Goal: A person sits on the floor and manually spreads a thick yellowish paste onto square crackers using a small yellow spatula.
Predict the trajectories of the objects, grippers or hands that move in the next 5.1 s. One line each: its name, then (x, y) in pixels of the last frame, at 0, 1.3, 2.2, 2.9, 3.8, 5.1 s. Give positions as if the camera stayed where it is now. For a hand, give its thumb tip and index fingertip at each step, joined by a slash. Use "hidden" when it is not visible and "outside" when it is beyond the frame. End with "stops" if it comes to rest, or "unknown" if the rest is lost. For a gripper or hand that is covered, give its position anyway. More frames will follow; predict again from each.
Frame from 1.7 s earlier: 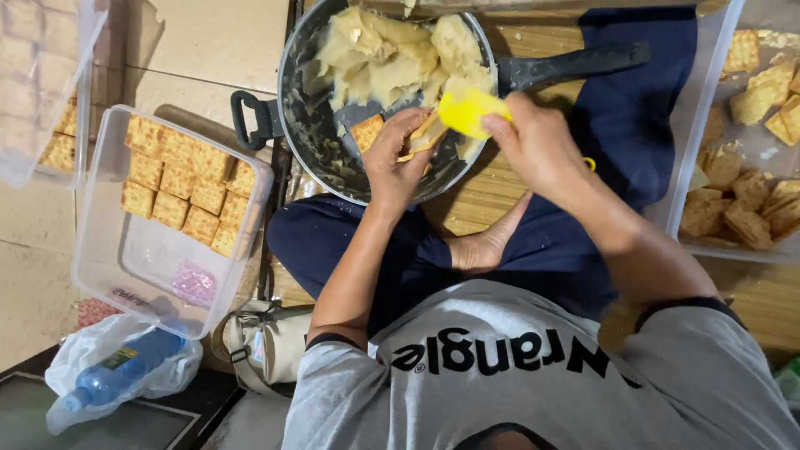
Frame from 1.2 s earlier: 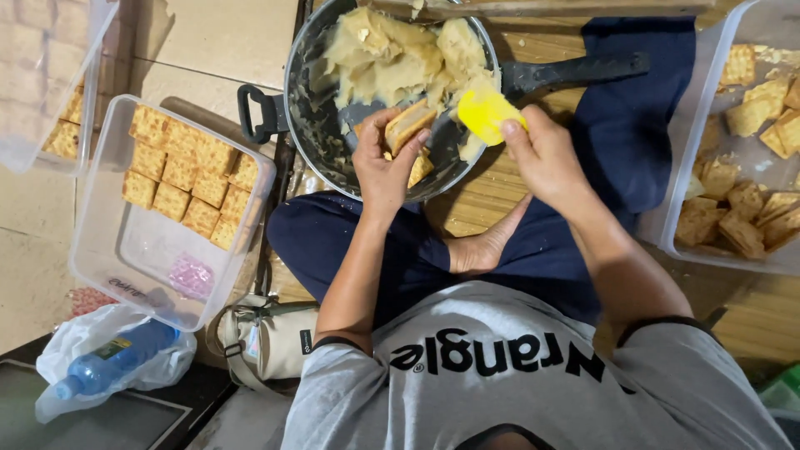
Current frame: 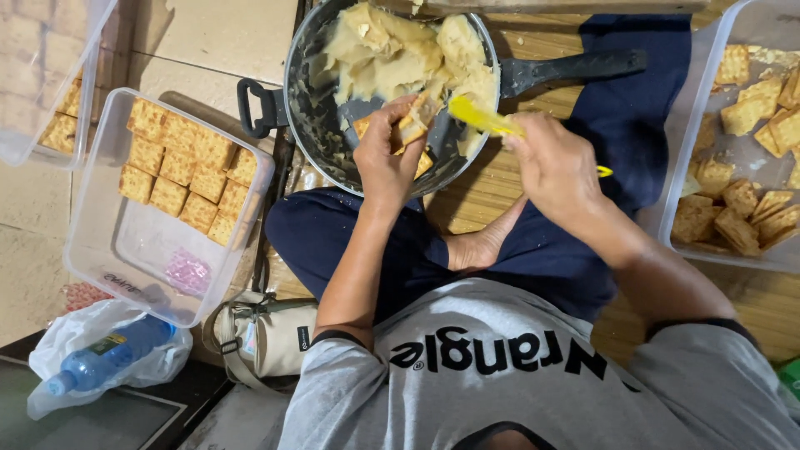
small yellow spatula: (500, 125) (540, 108) (485, 130) (520, 97) (485, 127) (509, 140)
paste-filled cracker sandwich: (416, 121) (423, 128) (424, 133) (432, 123) (424, 136) (434, 144)
left hand: (430, 121)/(411, 107) (433, 138)/(415, 118) (440, 129)/(426, 114) (449, 128)/(424, 115) (444, 138)/(431, 117) (430, 151)/(422, 144)
right hand: (507, 137)/(506, 128) (538, 107)/(554, 114) (482, 137)/(500, 138) (517, 101)/(531, 113) (484, 132)/(501, 141) (477, 175)/(506, 135)

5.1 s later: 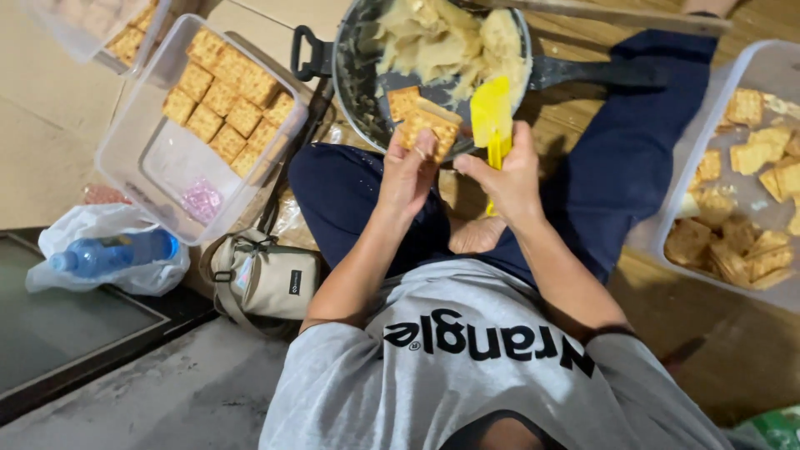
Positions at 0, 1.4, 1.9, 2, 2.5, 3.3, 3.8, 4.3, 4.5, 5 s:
small yellow spatula: (495, 135) (430, 130) (456, 114) (477, 111) (505, 131) (419, 136) (497, 111) (522, 142) (501, 140) (429, 131)
paste-filled cracker sandwich: (430, 129) (383, 121) (389, 117) (390, 121) (377, 121) (381, 127) (393, 127) (374, 121) stops
left hand: (425, 133)/(419, 127) (401, 121)/(386, 100) (397, 124)/(385, 102) (399, 128)/(387, 105) (383, 134)/(370, 102) (402, 122)/(388, 102) (409, 140)/(390, 107) (393, 140)/(376, 106) (399, 134)/(382, 103) (396, 122)/(380, 107)
right hand: (460, 161)/(495, 131) (424, 137)/(447, 137) (452, 120)/(473, 131) (475, 116)/(492, 127) (506, 137)/(511, 149) (418, 142)/(439, 148) (496, 117)/(507, 126) (526, 142)/(528, 162) (500, 146)/(505, 165) (426, 136)/(449, 145)

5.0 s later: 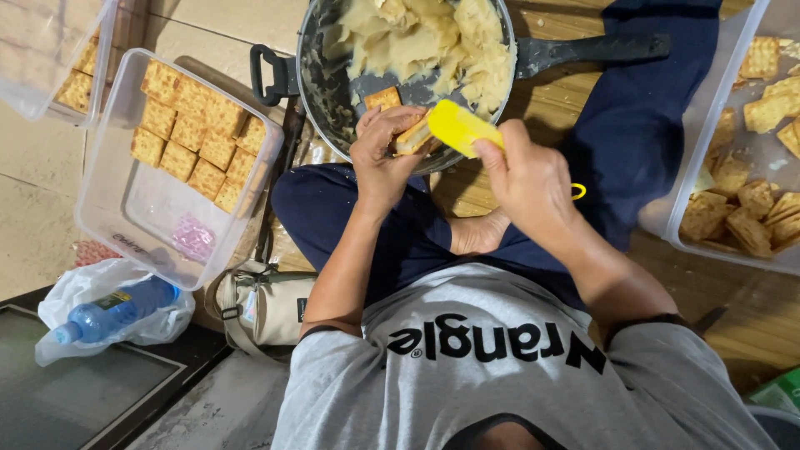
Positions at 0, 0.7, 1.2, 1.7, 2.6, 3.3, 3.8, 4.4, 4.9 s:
small yellow spatula: (481, 138) (525, 83) (565, 109) (523, 127) (463, 137) (477, 126) (450, 135) (476, 111) (468, 116)
paste-filled cracker sandwich: (415, 136) (426, 134) (410, 132) (371, 127) (397, 140) (406, 145) (402, 131) (216, 145) (247, 131)
left hand: (439, 131)/(421, 119) (445, 146)/(423, 118) (427, 143)/(404, 114) (349, 131)/(377, 110) (390, 143)/(392, 125) (400, 153)/(399, 129) (384, 130)/(407, 117) (198, 144)/(209, 150) (234, 133)/(240, 142)
right hand: (481, 145)/(504, 148) (528, 88)/(542, 97) (564, 112)/(580, 127) (534, 129)/(539, 145) (465, 146)/(471, 149) (479, 135)/(491, 144) (451, 143)/(459, 152) (478, 116)/(477, 126) (472, 124)/(472, 134)

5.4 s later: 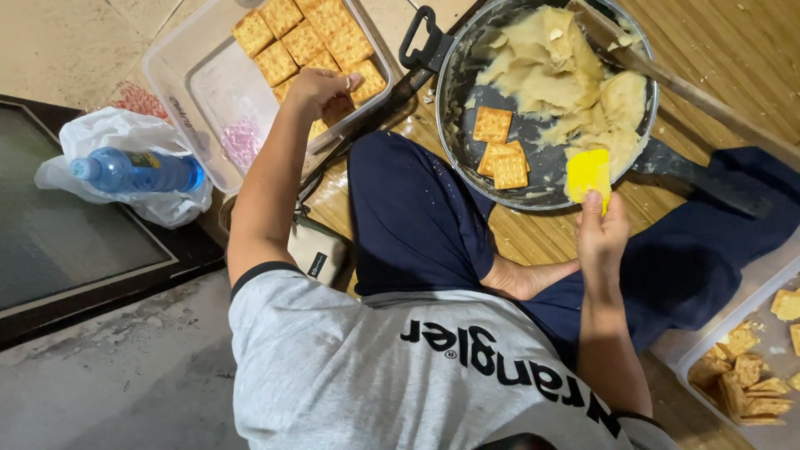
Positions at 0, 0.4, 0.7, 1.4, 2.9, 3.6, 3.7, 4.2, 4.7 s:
small yellow spatula: (591, 188) (598, 188) (596, 188) (621, 104) (536, 85) (589, 60) (600, 65) (622, 107) (689, 123)
square cracker: (509, 170) (509, 170) (509, 170) (526, 145) (446, 31) (479, 47) (505, 59) (557, 116) (551, 85)
left hand: (358, 76)/(347, 91) (351, 74)/(346, 103) (363, 80)/(321, 71) (524, 146)/(516, 141) (437, 30)/(439, 28) (448, 43)/(465, 36) (475, 49)/(495, 45) (539, 89)/(564, 87) (528, 63)/(552, 62)
right hand: (592, 195)/(584, 199) (598, 198)/(591, 204) (597, 198)/(593, 210) (634, 119)/(634, 119) (537, 87)/(539, 96) (580, 65)/(573, 73) (594, 75)/(588, 68) (629, 129)/(629, 106) (706, 152)/(706, 130)

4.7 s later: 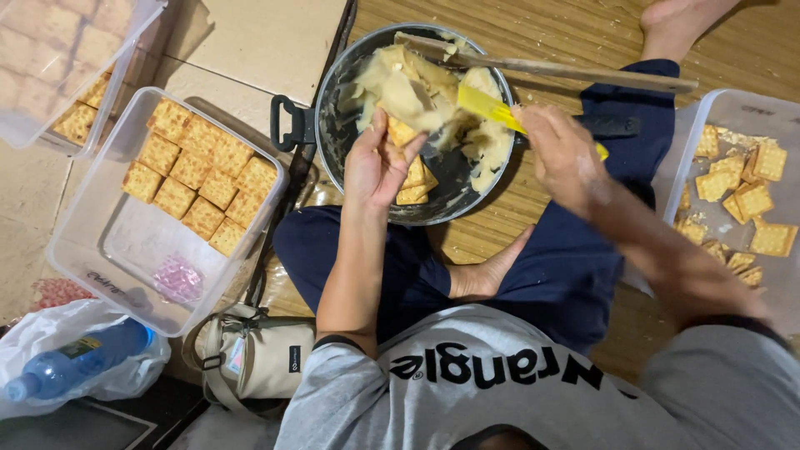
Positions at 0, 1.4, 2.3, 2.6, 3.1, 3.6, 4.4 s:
small yellow spatula: (502, 114) (419, 133) (368, 152) (360, 166) (367, 158) (355, 162) (371, 132)
square cracker: (402, 124) (269, 151) (256, 155) (261, 158) (264, 160) (259, 158) (324, 148)
left hand: (375, 116)/(394, 107) (260, 168)/(270, 168) (243, 180)/(253, 169) (249, 179)/(257, 168) (249, 183)/(257, 171) (245, 184)/(252, 169) (307, 157)/(320, 131)
right hand: (524, 129)/(516, 113) (425, 134)/(435, 137) (374, 153)/(385, 151) (368, 167)/(376, 177) (367, 161)/(383, 161) (359, 158)/(364, 166) (386, 132)/(373, 122)

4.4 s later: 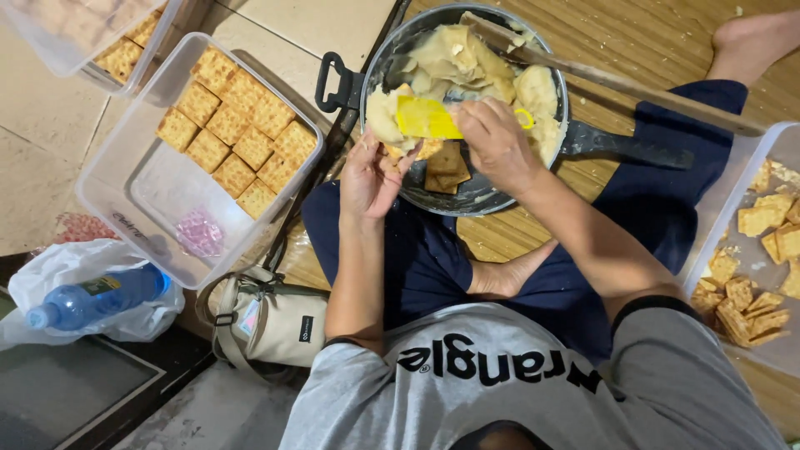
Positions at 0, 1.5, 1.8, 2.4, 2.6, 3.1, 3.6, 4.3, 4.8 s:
small yellow spatula: (445, 120) (466, 123) stops
square cracker: (400, 132) (408, 140) (432, 144) (443, 152) (443, 151) (446, 156) (456, 153) (460, 153) (466, 152)
square cracker: (444, 159) (481, 123) (495, 130) (486, 159) (472, 159) (465, 173) (460, 177) (464, 170) (471, 165)
left hand: (374, 137)/(390, 111) (377, 146)/(394, 131) (399, 142)/(415, 142) (396, 147)/(439, 141) (442, 174)/(439, 146) (462, 183)/(442, 148) (456, 190)/(439, 148) (462, 182)/(449, 154) (472, 175)/(457, 153)
right hand: (463, 123)/(453, 111) (496, 125)/(499, 126) (512, 135)/(515, 127) (506, 159)/(510, 121) (486, 162)/(497, 126) (468, 194)/(469, 130) (464, 199)/(472, 154) (467, 192)/(478, 160) (474, 190)/(484, 156)

